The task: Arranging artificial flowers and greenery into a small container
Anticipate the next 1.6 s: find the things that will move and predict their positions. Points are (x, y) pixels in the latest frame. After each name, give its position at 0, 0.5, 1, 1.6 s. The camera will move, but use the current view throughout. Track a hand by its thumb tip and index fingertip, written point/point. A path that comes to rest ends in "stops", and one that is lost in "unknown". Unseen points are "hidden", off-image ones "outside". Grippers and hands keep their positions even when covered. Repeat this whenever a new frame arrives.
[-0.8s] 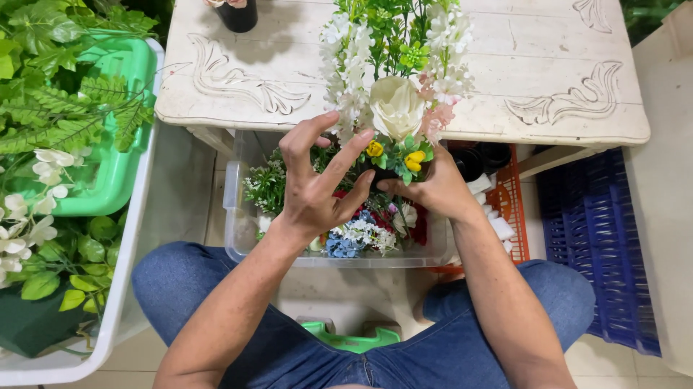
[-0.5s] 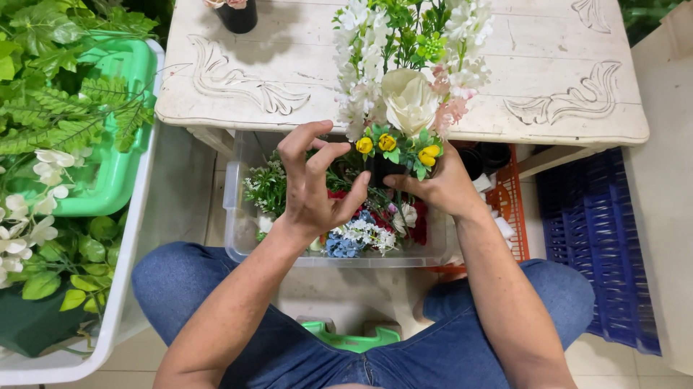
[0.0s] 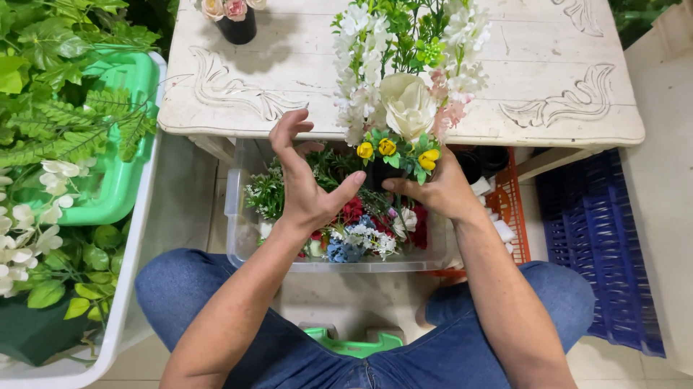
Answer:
artificial flower arrangement in black pot: (408, 99) (383, 108) (369, 103) (368, 110)
left hand: (362, 174)/(299, 114) (383, 192)/(376, 145) (374, 181)/(359, 139) (376, 182)/(360, 142)
right hand: (384, 187)/(395, 141) (385, 199)/(403, 155) (394, 183)/(415, 130) (402, 179)/(408, 155)

